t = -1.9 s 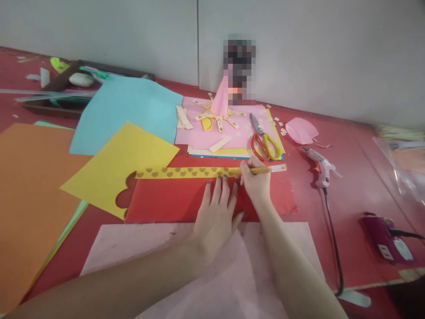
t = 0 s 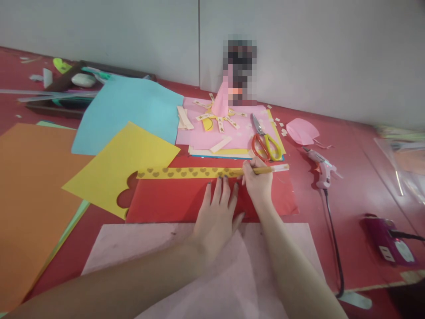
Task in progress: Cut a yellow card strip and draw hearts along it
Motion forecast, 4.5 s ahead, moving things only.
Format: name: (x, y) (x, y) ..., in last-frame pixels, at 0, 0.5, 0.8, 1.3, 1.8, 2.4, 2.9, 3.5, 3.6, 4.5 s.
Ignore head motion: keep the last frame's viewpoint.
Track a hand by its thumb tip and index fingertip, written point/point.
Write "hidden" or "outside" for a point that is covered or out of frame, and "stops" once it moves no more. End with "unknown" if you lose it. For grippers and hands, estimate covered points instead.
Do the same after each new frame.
gold pen with clear cap: (264, 169) (263, 171) (264, 169) (265, 169) (274, 170) (263, 170) (263, 170) (271, 171) (270, 170) (261, 171)
right hand: (246, 163)/(251, 174) (246, 165)/(252, 175) (245, 164)/(252, 174) (246, 161)/(251, 173) (257, 158)/(260, 172) (243, 162)/(249, 175) (244, 164)/(250, 175) (255, 158)/(257, 171) (254, 157)/(256, 172) (241, 164)/(247, 176)

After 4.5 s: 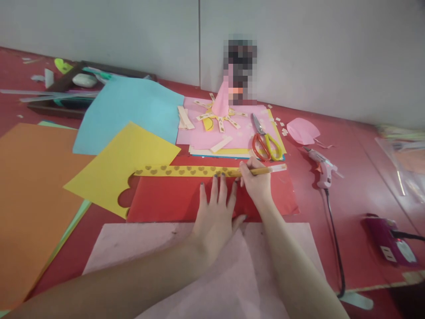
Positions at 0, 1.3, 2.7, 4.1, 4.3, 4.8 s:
gold pen with clear cap: (262, 170) (263, 169) (271, 171) (266, 171) (265, 169) (262, 169)
right hand: (242, 164)/(248, 175) (243, 163)/(249, 175) (255, 157)/(256, 170) (247, 158)/(251, 171) (244, 159)/(250, 171) (243, 160)/(248, 171)

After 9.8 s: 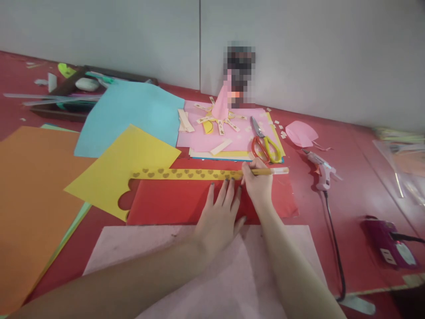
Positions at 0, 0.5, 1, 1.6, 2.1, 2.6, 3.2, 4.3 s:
gold pen with clear cap: (263, 172) (263, 171) (262, 172) (261, 172) (264, 172) (270, 172) (272, 172) (267, 175)
right hand: (245, 164)/(250, 174) (244, 165)/(249, 175) (243, 164)/(249, 175) (242, 164)/(248, 175) (244, 163)/(250, 174) (251, 161)/(255, 172) (254, 160)/(257, 172) (247, 161)/(251, 175)

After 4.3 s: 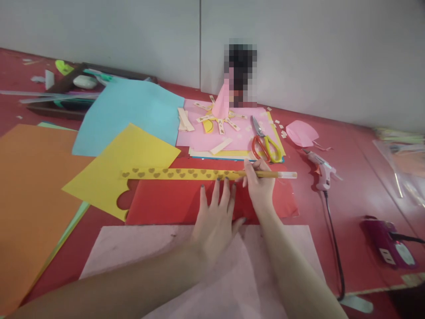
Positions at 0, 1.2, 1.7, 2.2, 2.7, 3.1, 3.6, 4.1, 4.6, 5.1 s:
left hand: (242, 216)/(234, 187) (242, 215)/(233, 188) (243, 215)/(233, 187) (243, 215)/(233, 187) (243, 215)/(233, 187) (243, 215)/(233, 187) (243, 215)/(233, 187) (242, 215)/(232, 187) (241, 213)/(232, 186) (237, 207)/(232, 186)
right hand: (247, 161)/(251, 174) (240, 166)/(246, 178) (242, 167)/(249, 178) (242, 165)/(247, 177) (244, 164)/(248, 177) (243, 166)/(250, 178) (246, 164)/(252, 175) (248, 162)/(252, 172) stops

